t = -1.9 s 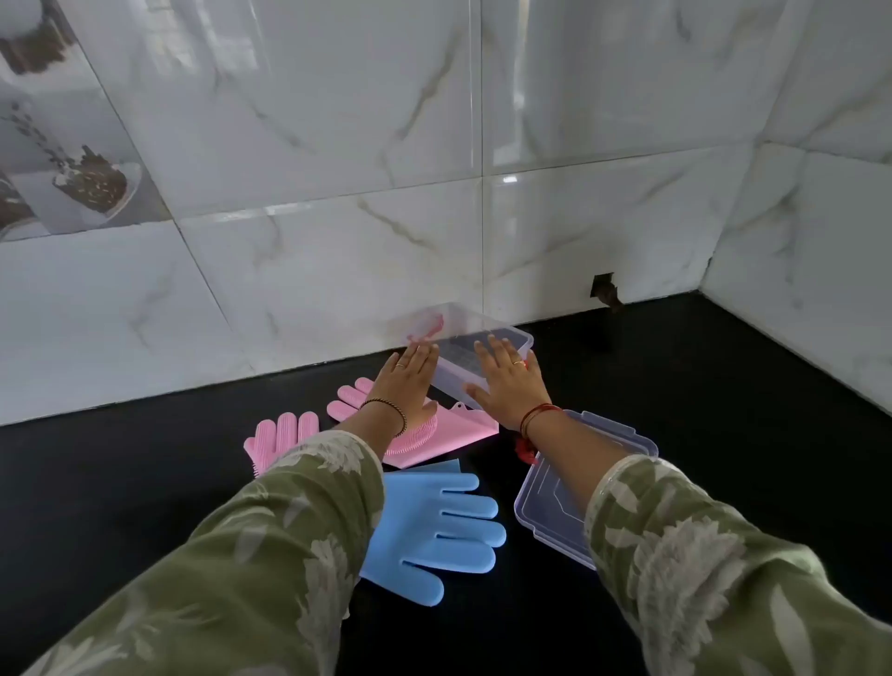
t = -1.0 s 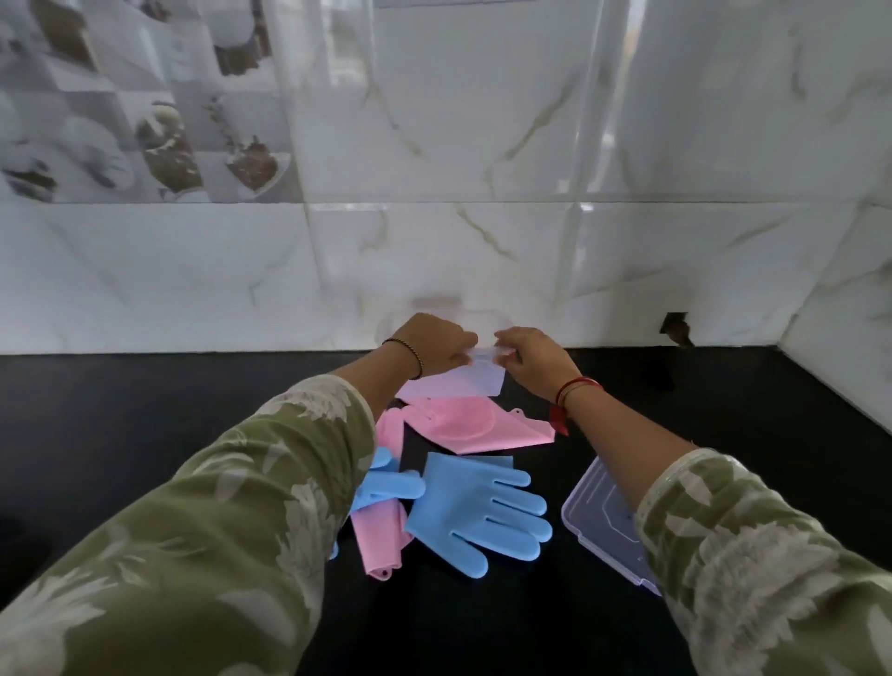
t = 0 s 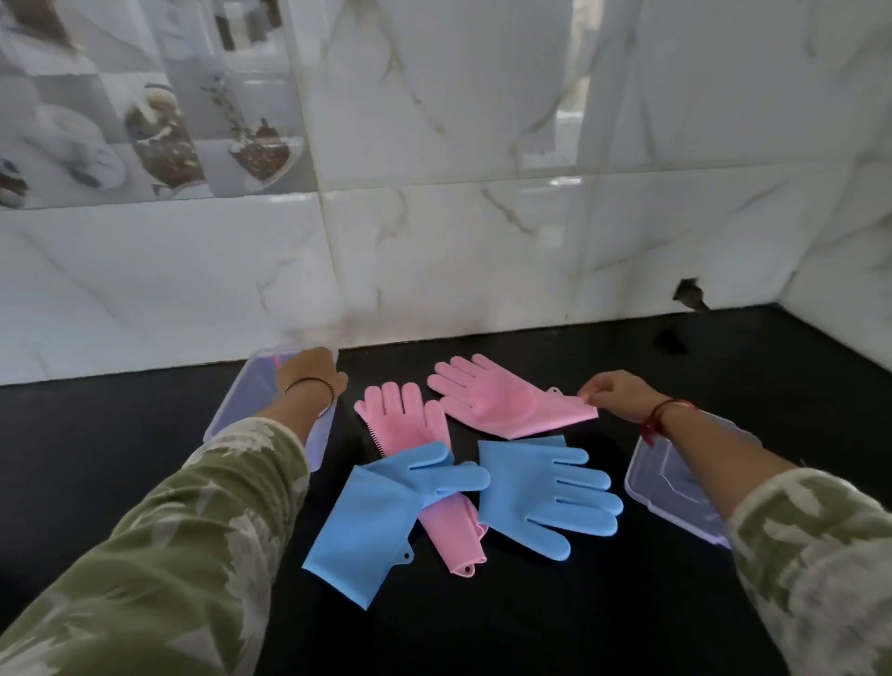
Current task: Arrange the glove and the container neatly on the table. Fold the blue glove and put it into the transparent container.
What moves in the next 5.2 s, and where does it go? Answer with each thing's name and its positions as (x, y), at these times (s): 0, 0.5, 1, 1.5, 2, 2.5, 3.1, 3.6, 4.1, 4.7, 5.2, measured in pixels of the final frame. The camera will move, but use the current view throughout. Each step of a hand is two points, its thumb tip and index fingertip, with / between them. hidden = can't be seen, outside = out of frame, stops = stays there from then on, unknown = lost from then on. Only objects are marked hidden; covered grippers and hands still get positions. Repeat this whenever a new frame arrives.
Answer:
transparent plastic container with red handles: (268, 404) (296, 401) stops
transparent plastic lid: (690, 478) (690, 478) (689, 460) (363, 505) (221, 621) (230, 562) stops
blue silicone glove: (383, 509) (383, 509) (383, 509) (383, 509) (383, 509) (383, 509) (367, 511) (384, 466) (397, 434) (441, 405) (469, 494)
blue silicone glove: (538, 491) (538, 491) (538, 491) (538, 491) (538, 491) (538, 491) (550, 481) (550, 435) (548, 401) stops
left hand: (338, 372)/(325, 366) (432, 357)/(416, 338) (526, 364)/(514, 363) (355, 405)/(362, 406) (243, 501)/(243, 509) (255, 453)/(225, 476) (466, 480)/(447, 445) (475, 428)/(452, 410) (470, 419)/(448, 378) (426, 381)/(422, 394) (411, 447)/(435, 445)
right hand: (587, 399)/(581, 397) (625, 408)/(656, 421) (628, 419)/(637, 429) (269, 490)/(299, 501) (269, 536)/(279, 543) (375, 468)/(379, 473) (455, 494)/(474, 440) (467, 452)/(478, 410) (469, 426)/(476, 384) (501, 397)/(495, 381) (495, 453)/(483, 448)

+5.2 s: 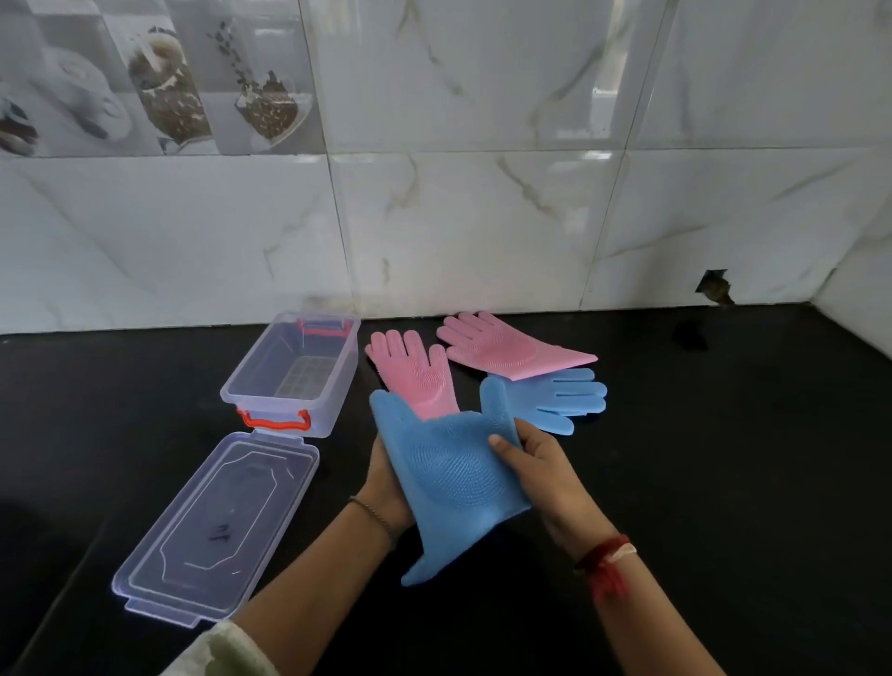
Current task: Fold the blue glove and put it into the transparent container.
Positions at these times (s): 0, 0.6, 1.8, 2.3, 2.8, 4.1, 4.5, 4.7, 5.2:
blue silicone glove: (453, 477) (500, 490) (558, 560) (558, 560) (558, 560) hidden hidden hidden hidden
blue silicone glove: (546, 397) (546, 397) (556, 361) (545, 402) (481, 486) (498, 500) (501, 513) (505, 513) (505, 521)
left hand: (404, 423)/(428, 423) (478, 442)/(486, 438) (448, 444)/(434, 424) (505, 425)/(503, 377) (447, 309)/(458, 298) (456, 466)/(452, 455) (452, 461)/(444, 447) (459, 462)/(444, 449) (460, 459)/(435, 426)
right hand: (489, 437)/(476, 430) (522, 495)/(554, 446) (576, 306)/(584, 305) (551, 258)/(560, 253) (501, 366)/(524, 361) (522, 453)/(535, 429) (534, 473)/(543, 448) (541, 472)/(556, 439) (529, 487)/(542, 453)

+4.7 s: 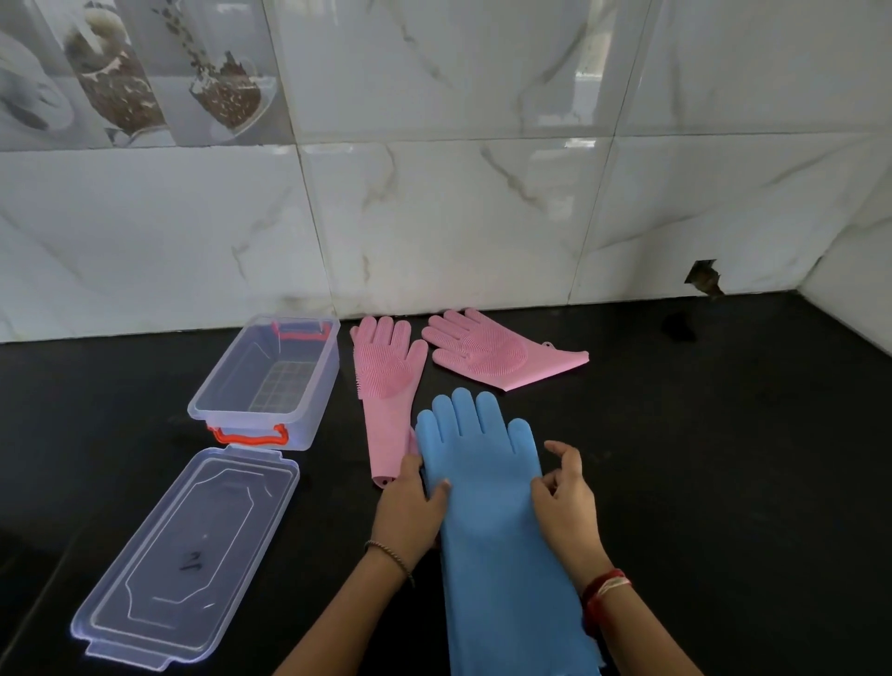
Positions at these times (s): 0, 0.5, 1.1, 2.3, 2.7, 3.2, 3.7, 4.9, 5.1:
blue silicone glove: (496, 530) (497, 536) (493, 544) (482, 485) (482, 487) (483, 488) (483, 490) (481, 482) (480, 479)
left hand: (448, 473)/(431, 458) (448, 470)/(421, 434) (427, 589)/(455, 585) (449, 509)/(434, 508) (449, 514)/(430, 497) (450, 510)/(454, 489) (448, 492)/(431, 517) (447, 576)/(453, 472) (447, 575)/(452, 470)
right hand: (533, 479)/(547, 444) (521, 496)/(533, 459) (571, 587)/(537, 582) (523, 492)/(542, 538) (527, 514)/(546, 445) (523, 513)/(511, 484) (522, 495)/(528, 480) (543, 524)/(518, 483) (537, 502)/(516, 485)

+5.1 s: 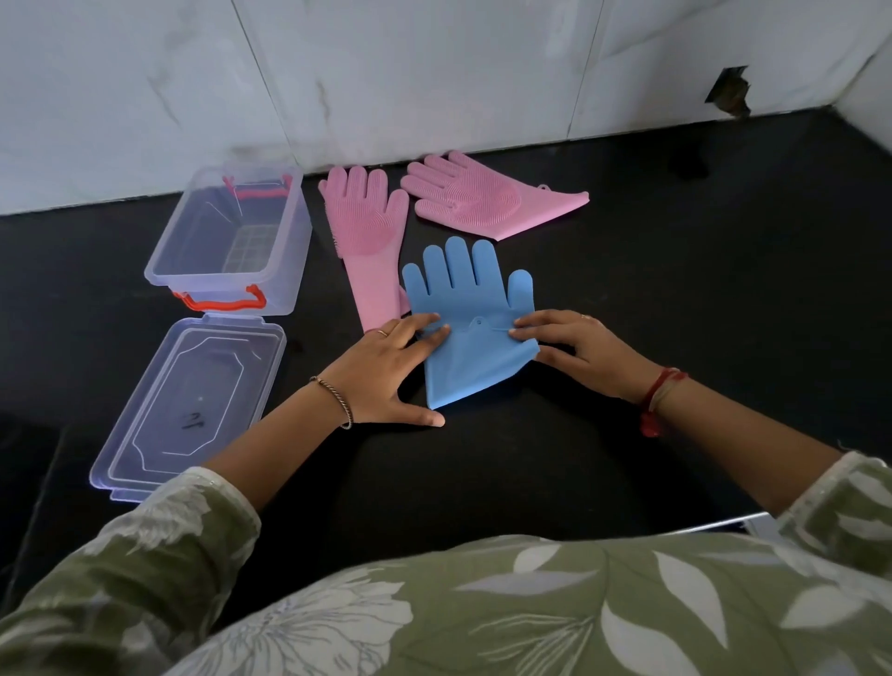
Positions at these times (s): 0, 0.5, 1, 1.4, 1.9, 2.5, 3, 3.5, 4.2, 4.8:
blue silicone glove: (474, 328) (476, 306) (468, 281) (466, 271) (461, 294) (456, 301) (452, 294) (390, 189) (230, 185) (255, 226)
left hand: (445, 414)/(445, 322) (434, 305)/(425, 328) (445, 310)/(428, 298) (427, 279)/(414, 292) (418, 295)/(417, 324) (433, 302)/(411, 317) (417, 303)/(408, 317) (323, 184)/(381, 210) (214, 178)/(219, 187) (239, 227)/(233, 231)
right hand: (532, 344)/(510, 332) (533, 347)/(514, 318) (516, 289)/(520, 298) (516, 265)/(518, 270) (483, 283)/(502, 285) (481, 282)/(485, 284) (453, 294)/(476, 278) (413, 198)/(426, 150) (254, 170)/(269, 147) (272, 204)/(281, 191)

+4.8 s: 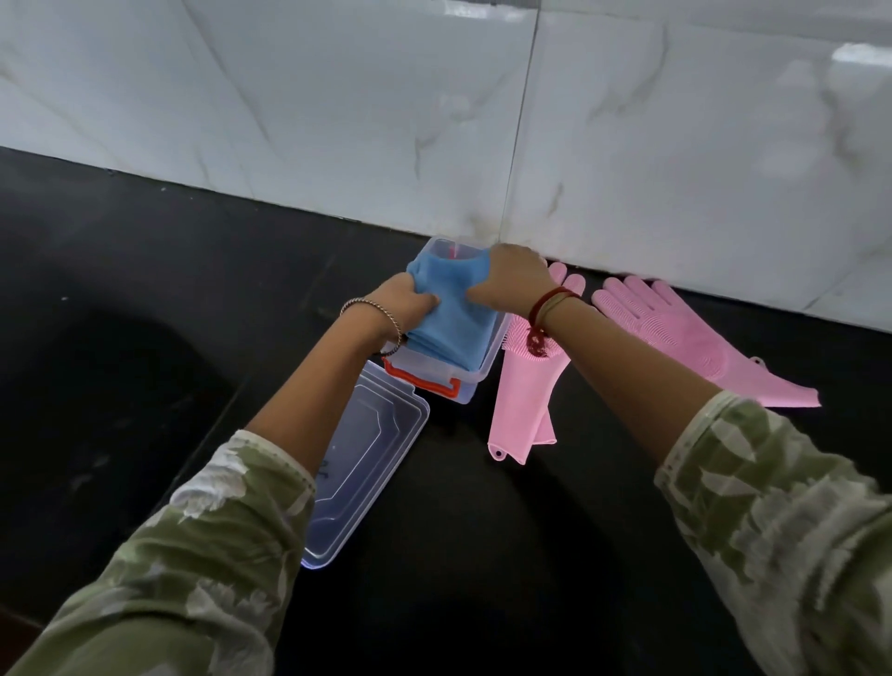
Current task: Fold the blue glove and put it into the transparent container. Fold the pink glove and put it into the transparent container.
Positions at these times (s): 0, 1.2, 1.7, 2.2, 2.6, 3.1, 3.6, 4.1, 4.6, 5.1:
blue silicone glove: (453, 307) (457, 344) (447, 327) stops
pink silicone glove: (530, 367) (530, 367) (530, 367) (530, 367) (530, 367) (530, 367) (551, 334) (587, 354) (665, 521) (667, 482)
pink silicone glove: (690, 346) (690, 346) (696, 347) (680, 475) (736, 478) (676, 472) (661, 511) stops
left hand: (435, 297)/(425, 293) (446, 331)/(437, 323) (642, 440)/(630, 384) (666, 396)/(677, 405) (701, 377)/(722, 401) (629, 439)/(643, 443) (581, 359)/(550, 334) (562, 281)/(571, 303) (619, 449)/(630, 453) (636, 437)/(611, 429)
right hand: (474, 288)/(487, 278) (458, 323)/(465, 323) (636, 371)/(665, 350) (657, 420)/(645, 433) (811, 438)/(738, 419) (702, 456)/(708, 436) (670, 459)/(709, 423) (699, 424)/(696, 410) (702, 466)/(695, 418) (695, 471)/(702, 448)

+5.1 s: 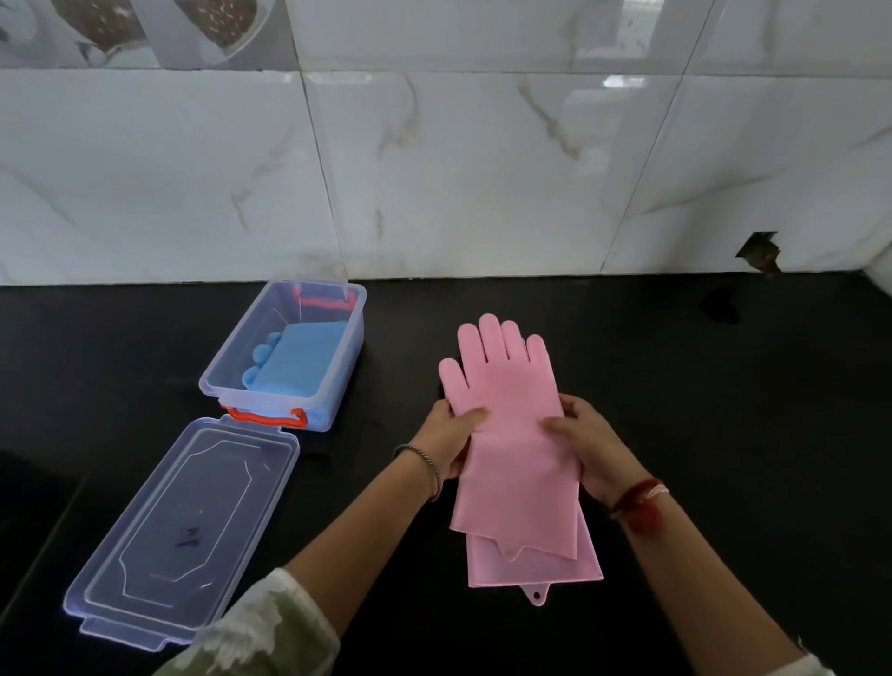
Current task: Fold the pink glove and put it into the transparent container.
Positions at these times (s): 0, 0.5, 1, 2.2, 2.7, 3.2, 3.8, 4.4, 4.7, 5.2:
pink silicone glove: (513, 435) (518, 458) (518, 462) (509, 452) (511, 467) (508, 455) (510, 420) stops
left hand: (485, 406)/(471, 407) (497, 469)/(458, 410) (468, 373)/(444, 361) (517, 472)/(515, 422) (435, 520)/(474, 505) (454, 572)/(466, 507) (459, 454)/(455, 461) (474, 435)/(456, 458) (469, 428)/(444, 446) (428, 432)/(470, 410)
right hand: (537, 419)/(542, 399) (537, 445)/(563, 400) (546, 377)/(555, 381) (500, 501)/(524, 440) (582, 567)/(536, 518) (562, 514)/(540, 512) (570, 438)/(549, 445) (553, 427)/(552, 438) (550, 440)/(576, 410) (589, 452)/(551, 414)

